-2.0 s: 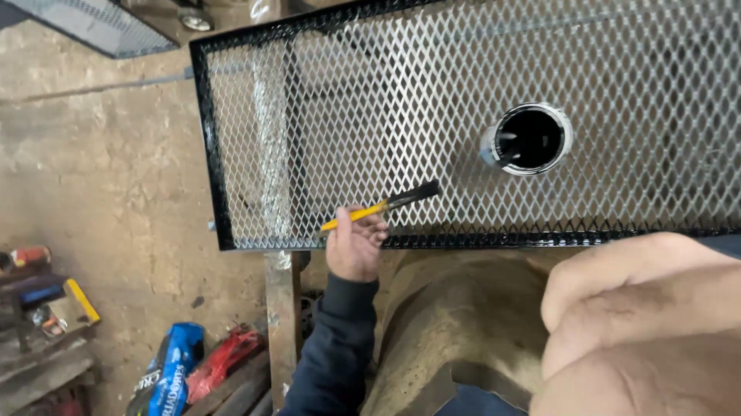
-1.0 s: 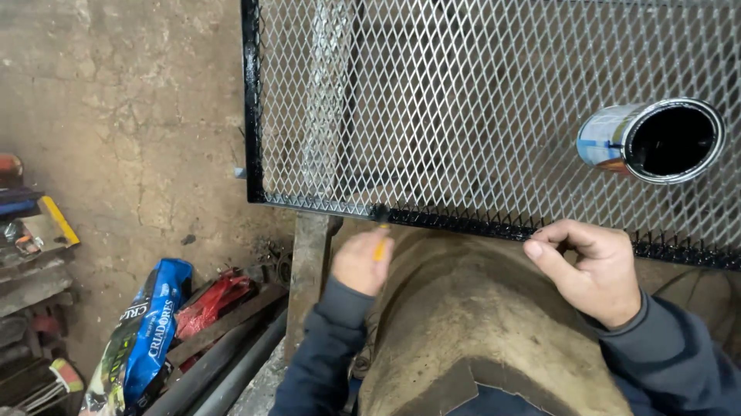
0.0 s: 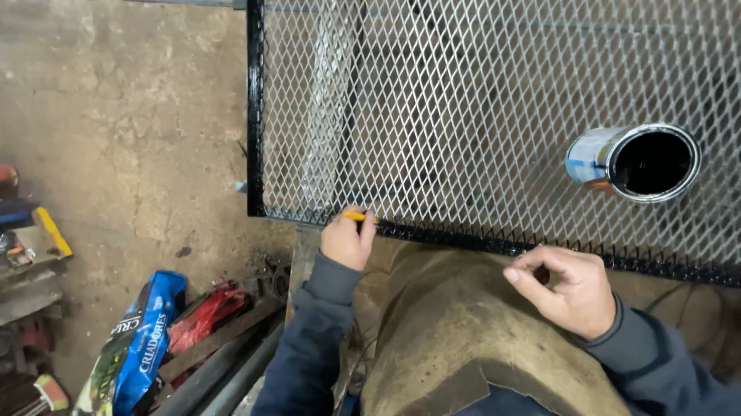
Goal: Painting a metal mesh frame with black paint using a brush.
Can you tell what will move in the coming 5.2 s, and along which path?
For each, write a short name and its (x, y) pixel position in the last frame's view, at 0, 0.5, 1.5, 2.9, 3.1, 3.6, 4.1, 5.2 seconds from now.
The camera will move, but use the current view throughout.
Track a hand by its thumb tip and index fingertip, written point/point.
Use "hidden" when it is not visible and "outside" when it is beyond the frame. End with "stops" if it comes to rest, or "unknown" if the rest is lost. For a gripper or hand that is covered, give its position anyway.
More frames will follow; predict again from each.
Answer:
yellow-handled paintbrush: (364, 218) (372, 230) (388, 245) (467, 185) (586, 159) (586, 145) (575, 144) (326, 211)
left hand: (374, 217)/(366, 218) (378, 227)/(370, 224) (391, 245)/(387, 236) (454, 200)/(444, 189) (563, 178)/(563, 157) (597, 148)/(589, 133) (586, 147)/(575, 134) (285, 209)/(308, 209)
right hand: (513, 273)/(519, 268) (506, 280)/(513, 275) (505, 281)/(511, 276) (522, 289)/(533, 288) (545, 291)/(555, 292) (576, 284)/(584, 285) (577, 283)/(586, 283) (505, 283)/(513, 278)

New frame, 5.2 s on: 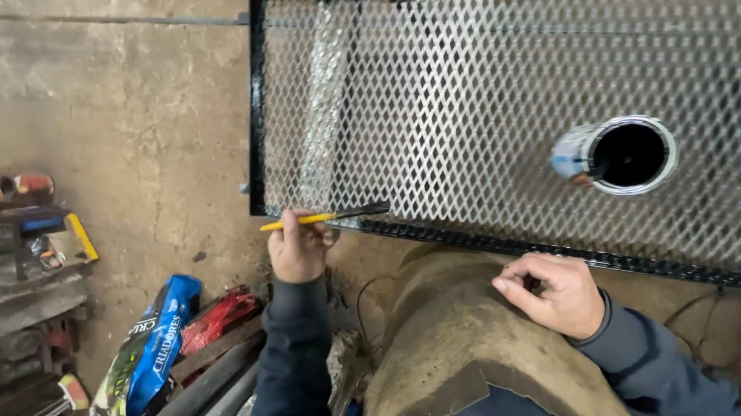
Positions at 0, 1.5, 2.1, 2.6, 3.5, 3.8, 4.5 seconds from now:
yellow-handled paintbrush: (325, 216) (361, 229) (360, 233) (359, 236) (378, 252) (376, 247) (352, 244)
left hand: (286, 214)/(309, 214) (376, 226)/(367, 225) (365, 227)/(361, 227) (367, 230)/(357, 229) (387, 259)/(381, 249) (387, 261)/(380, 248) (360, 247)/(354, 237)
right hand: (499, 284)/(507, 278) (465, 281)/(472, 275) (467, 278)/(475, 273) (468, 276)/(476, 271) (466, 281)/(475, 274) stops

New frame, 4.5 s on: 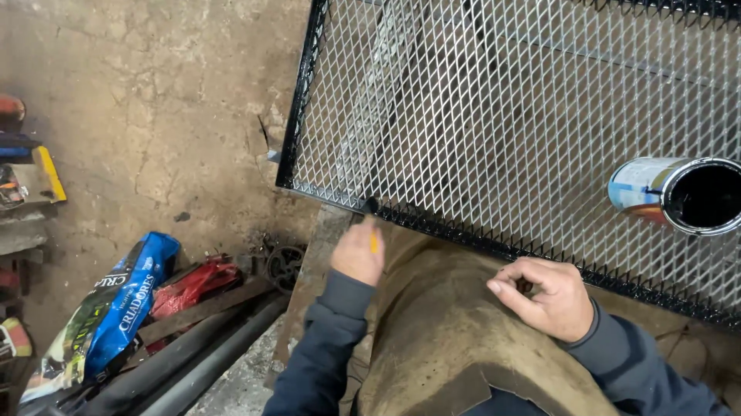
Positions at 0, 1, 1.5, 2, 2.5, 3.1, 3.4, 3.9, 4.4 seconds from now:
yellow-handled paintbrush: (373, 229) (377, 223) (348, 210) (362, 235) (352, 231) (400, 243) (384, 225) (409, 227) (575, 173)
left hand: (381, 233)/(376, 222) (383, 219)/(377, 221) (356, 206)/(351, 210) (374, 232)/(369, 228) (362, 231)/(358, 222) (403, 247)/(401, 237) (390, 226)/(390, 216) (416, 230)/(415, 218) (550, 188)/(557, 164)
right hand: (494, 287)/(502, 282) (496, 280)/(504, 275) (499, 275)/(505, 271) (500, 274)/(506, 271) (499, 278)/(506, 274) (497, 281)/(505, 276) (503, 280)/(510, 276) (513, 277)/(522, 274) (530, 285)/(539, 287)

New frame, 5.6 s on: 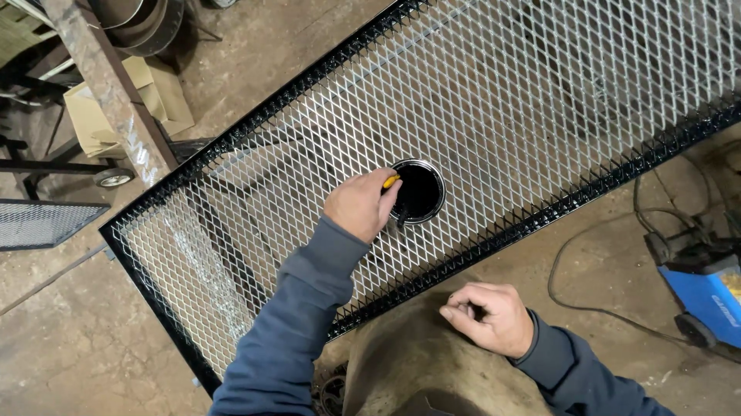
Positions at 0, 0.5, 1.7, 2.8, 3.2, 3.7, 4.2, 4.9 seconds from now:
yellow-handled paintbrush: (391, 185) (378, 192) (277, 365) (290, 361) (295, 383) (310, 371) (292, 372) (274, 364)
left hand: (400, 185)/(390, 173) (373, 195)/(369, 186) (279, 356)/(276, 357) (294, 354)/(288, 357) (302, 376)/(291, 370) (310, 368)/(305, 361) (292, 369)/(288, 361) (277, 356)/(273, 362)
right hand: (446, 313)/(455, 310) (442, 314)/(450, 310) (375, 364)/(380, 355) (373, 370)/(377, 361) (377, 367)/(381, 357) (373, 367)/(376, 356) (370, 361)/(375, 351) (370, 347)/(376, 339)

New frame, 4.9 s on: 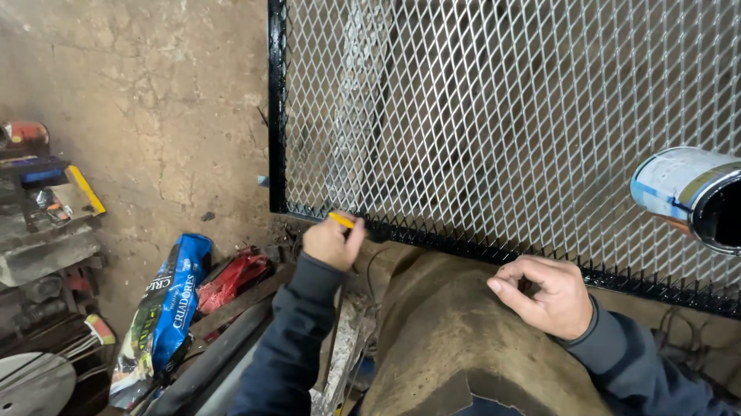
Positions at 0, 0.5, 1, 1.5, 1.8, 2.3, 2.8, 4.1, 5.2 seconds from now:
yellow-handled paintbrush: (352, 225) (357, 222) (389, 217) (385, 196) (367, 196) (354, 195) (365, 202) (431, 250) (693, 171)
left hand: (360, 221)/(350, 223) (363, 219)/(350, 221) (398, 220)/(383, 214) (395, 203)/(373, 204) (381, 199)/(358, 203) (371, 198)/(353, 192) (375, 206)/(360, 197) (427, 257)/(427, 244) (676, 184)/(695, 160)
right hand: (494, 284)/(501, 280) (498, 281)/(504, 276) (499, 282)/(506, 277) (506, 286)/(515, 280) (505, 288)/(514, 283) (503, 289)/(511, 283) (499, 291)/(507, 285) (493, 292)/(502, 287) (550, 304)/(557, 306)

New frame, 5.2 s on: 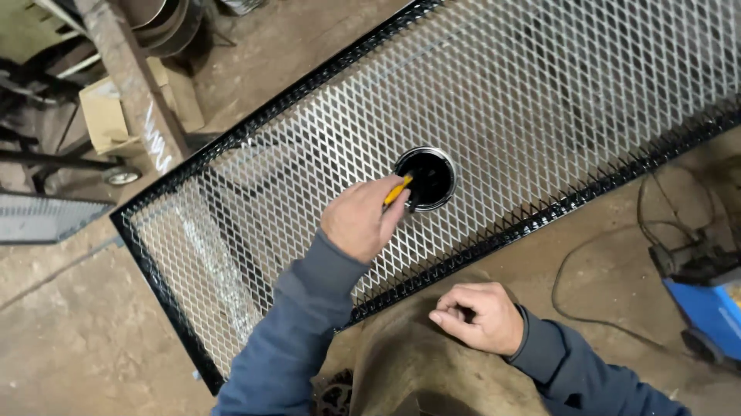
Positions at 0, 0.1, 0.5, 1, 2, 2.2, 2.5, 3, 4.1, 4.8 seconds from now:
yellow-handled paintbrush: (404, 185) (406, 182) (403, 177) (405, 178) (268, 368) (260, 401) (247, 407) (272, 361) (266, 366) (276, 342)
left hand: (403, 197)/(399, 180) (409, 187)/(404, 172) (410, 175)/(403, 164) (411, 177)/(404, 165) (234, 391)/(256, 376) outside/(249, 412) outside/(240, 410) (274, 353)/(270, 354) (269, 355)/(266, 358) (278, 335)/(273, 340)
right hand: (435, 315)/(444, 313) (442, 311)/(450, 309) (449, 306)/(458, 304) (450, 305)/(459, 304) (393, 349)/(397, 341) (381, 363)/(385, 354) (376, 369)/(379, 358) stops

